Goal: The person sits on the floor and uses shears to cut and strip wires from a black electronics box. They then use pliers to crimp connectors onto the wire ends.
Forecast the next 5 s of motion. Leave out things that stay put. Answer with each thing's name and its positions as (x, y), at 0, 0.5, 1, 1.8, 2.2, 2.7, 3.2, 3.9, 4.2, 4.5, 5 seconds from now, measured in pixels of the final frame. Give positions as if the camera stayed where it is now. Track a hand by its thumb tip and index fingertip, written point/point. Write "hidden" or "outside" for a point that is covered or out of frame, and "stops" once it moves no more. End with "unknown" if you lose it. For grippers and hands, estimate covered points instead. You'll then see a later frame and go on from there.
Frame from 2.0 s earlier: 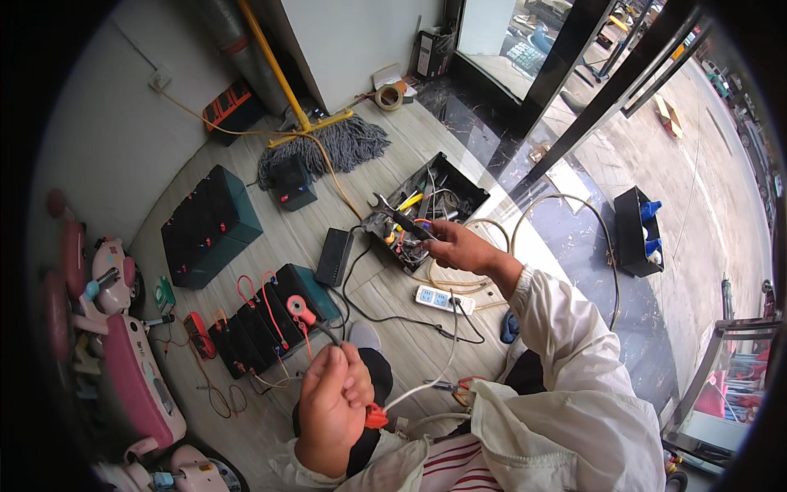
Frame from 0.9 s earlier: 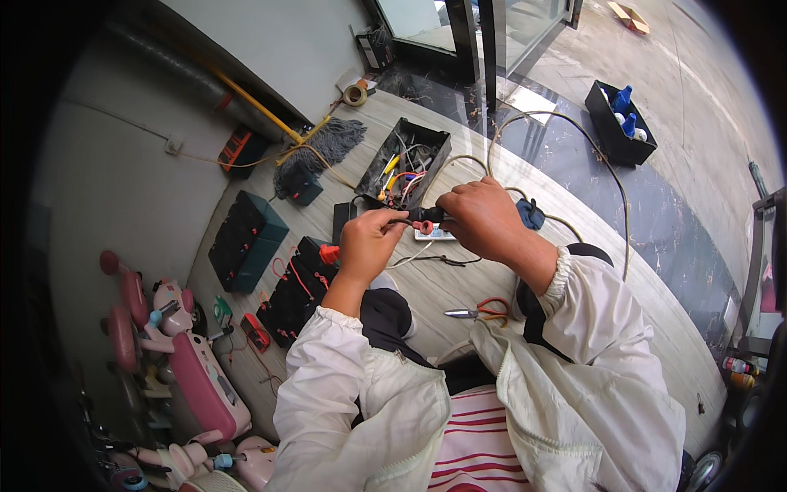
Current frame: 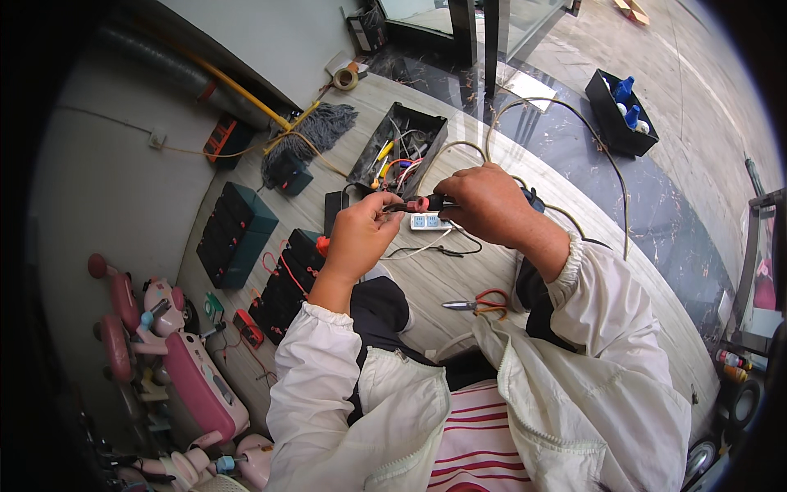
steel wrenches wrapped in black tape: (433, 202) (429, 215) (413, 188) (411, 184) (411, 188) (428, 198) (436, 183) (467, 173) (465, 174) (449, 181) (446, 182)
short cable with red plug and ring terminal: (373, 216) (382, 226) (369, 216) (366, 207) (365, 209) (359, 215) (355, 214) (371, 207) (396, 191) stops
left hand: (400, 215)/(396, 204) (406, 230)/(400, 221) (387, 207)/(380, 201) (388, 187)/(385, 190) (386, 189)/(386, 191) (380, 198)/(380, 198) (376, 198)/(378, 196) (363, 185)/(380, 164) (393, 187)/(385, 151) (405, 183)/(401, 161) (394, 180)/(393, 169)
right hand: (452, 214)/(447, 199) (450, 217)/(440, 203) (442, 206)/(439, 185) (430, 209)/(430, 185) (407, 210)/(407, 184) (424, 206)/(414, 193) (432, 184)/(421, 178) (440, 168)/(439, 173) (438, 166)/(438, 172) (424, 169)/(426, 181) (421, 172)/(422, 183)

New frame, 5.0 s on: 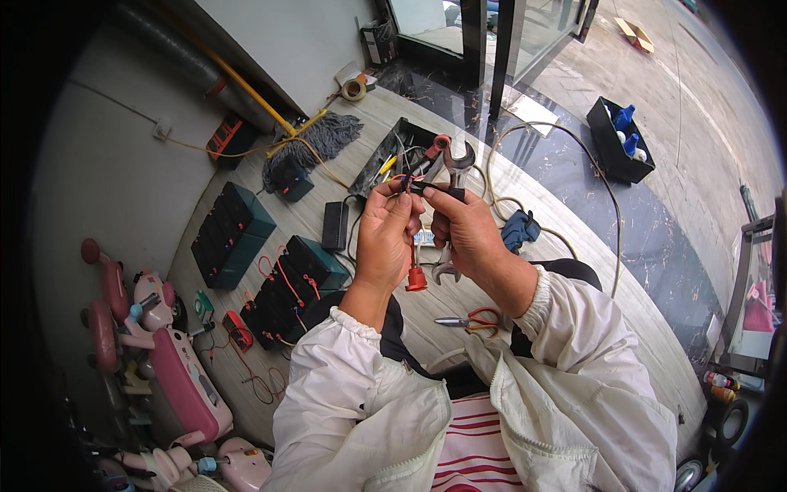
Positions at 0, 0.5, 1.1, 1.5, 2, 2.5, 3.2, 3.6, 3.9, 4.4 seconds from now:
steel wrenches wrapped in black tape: (454, 200) (437, 208) (433, 213) (442, 210) (441, 207) (443, 202) (447, 225) (448, 243) (435, 221) (433, 219)
short cable with red plug and ring terminal: (409, 204) (402, 213) (411, 215) (420, 209) (421, 213) (415, 221) (404, 236) (401, 257) (411, 263) (419, 256)
left hand: (405, 195)/(404, 184) (390, 193)/(391, 192) (407, 196)/(405, 193) (421, 200)/(421, 192) (417, 200)/(416, 192) (418, 195)/(420, 195) (409, 238)/(404, 237) (409, 264)/(404, 261) (422, 278)/(418, 274) (425, 265)/(424, 252)
right hand: (431, 190)/(431, 200) (422, 204)/(419, 206) (430, 215)/(423, 214) (443, 204)/(432, 200) (445, 195)/(429, 194) (455, 186)/(438, 187) (455, 209)/(425, 200) (435, 247)/(421, 226) (432, 232)/(435, 239) (434, 214)/(435, 245)

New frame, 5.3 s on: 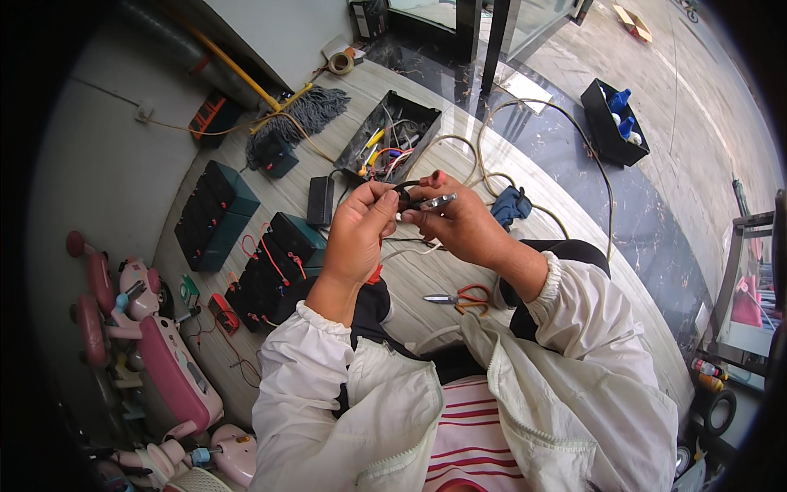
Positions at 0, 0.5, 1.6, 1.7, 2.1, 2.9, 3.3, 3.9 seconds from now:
steel wrenches wrapped in black tape: (427, 205) (424, 206) (440, 175) (441, 181) (438, 198) (445, 185) (449, 183) (450, 189)
short cable with red plug and ring terminal: (389, 203) (390, 204) (384, 204) (379, 201) (384, 179) (403, 182) (398, 193) (407, 195)
left hand: (390, 194)/(398, 190) (385, 185)/(392, 182) (378, 172)/(387, 171) (375, 171)/(382, 169) (384, 174)/(388, 165) (396, 174)/(403, 158) (395, 185)/(403, 175) (406, 197)/(407, 192)
right hand: (408, 215)/(407, 202) (417, 193)/(411, 181) (414, 169)/(406, 163) (411, 178)/(403, 171) (411, 185)/(397, 172) (415, 184)/(406, 175) (422, 185)/(419, 180) (424, 203)/(425, 205)

